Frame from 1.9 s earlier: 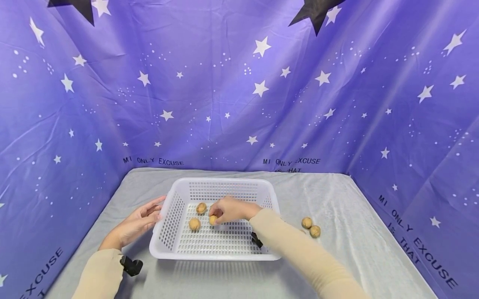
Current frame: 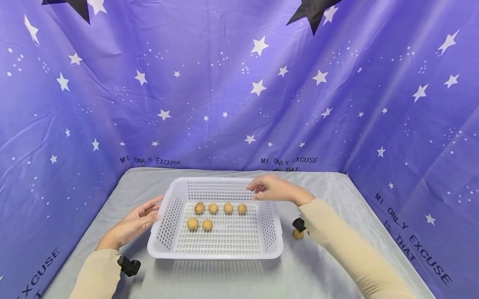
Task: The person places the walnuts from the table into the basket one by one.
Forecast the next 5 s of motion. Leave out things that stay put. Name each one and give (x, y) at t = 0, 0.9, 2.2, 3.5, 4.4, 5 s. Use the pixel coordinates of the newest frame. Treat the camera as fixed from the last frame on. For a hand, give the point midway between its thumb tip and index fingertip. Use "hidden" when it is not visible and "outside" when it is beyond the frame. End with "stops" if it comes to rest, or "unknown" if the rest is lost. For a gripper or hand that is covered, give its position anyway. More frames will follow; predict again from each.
light brown walnut: (304, 221) (304, 221) (296, 196) (227, 211) (222, 223) (223, 225)
right hand: (254, 195) (302, 211) (297, 196) (227, 213) (221, 226) (227, 212)

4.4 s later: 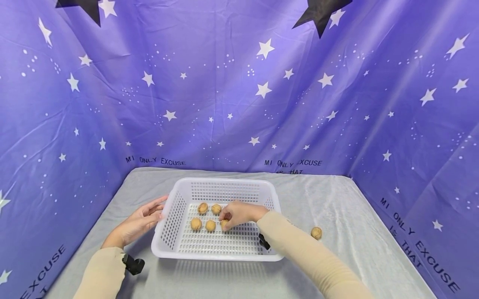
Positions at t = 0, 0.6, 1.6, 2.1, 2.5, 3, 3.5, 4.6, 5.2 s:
light brown walnut: (302, 237) (302, 237) (302, 237) (302, 237) (302, 239) (301, 236) (298, 207) (242, 213) (239, 224)
right hand: (225, 227) (231, 213) (287, 209) (298, 228) (303, 239) (302, 237) (298, 208) (241, 215) (238, 226)

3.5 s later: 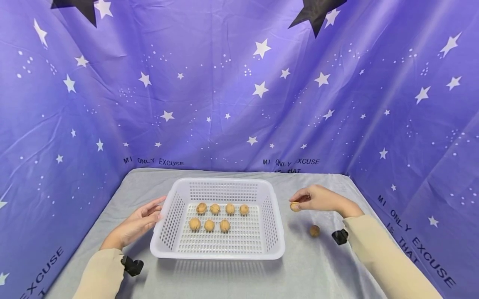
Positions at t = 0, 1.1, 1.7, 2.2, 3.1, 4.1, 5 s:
light brown walnut: (296, 206) (240, 212) (237, 223) stops
right hand: (296, 206) (239, 214) (236, 226) (237, 225) (253, 209) (308, 219) (317, 233)

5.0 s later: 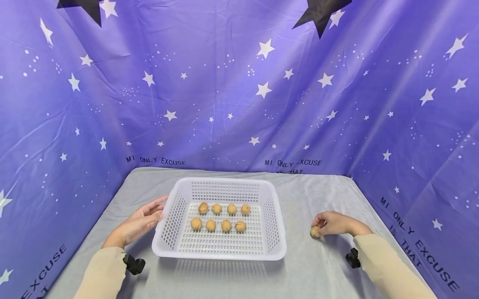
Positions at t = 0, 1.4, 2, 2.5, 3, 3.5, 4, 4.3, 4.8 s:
light brown walnut: (316, 232) (262, 197) (220, 218) (200, 235) (194, 243) stops
right hand: (319, 235) (265, 199) (221, 221) (201, 238) (194, 245) (195, 241) (209, 224) (230, 211) (267, 204)

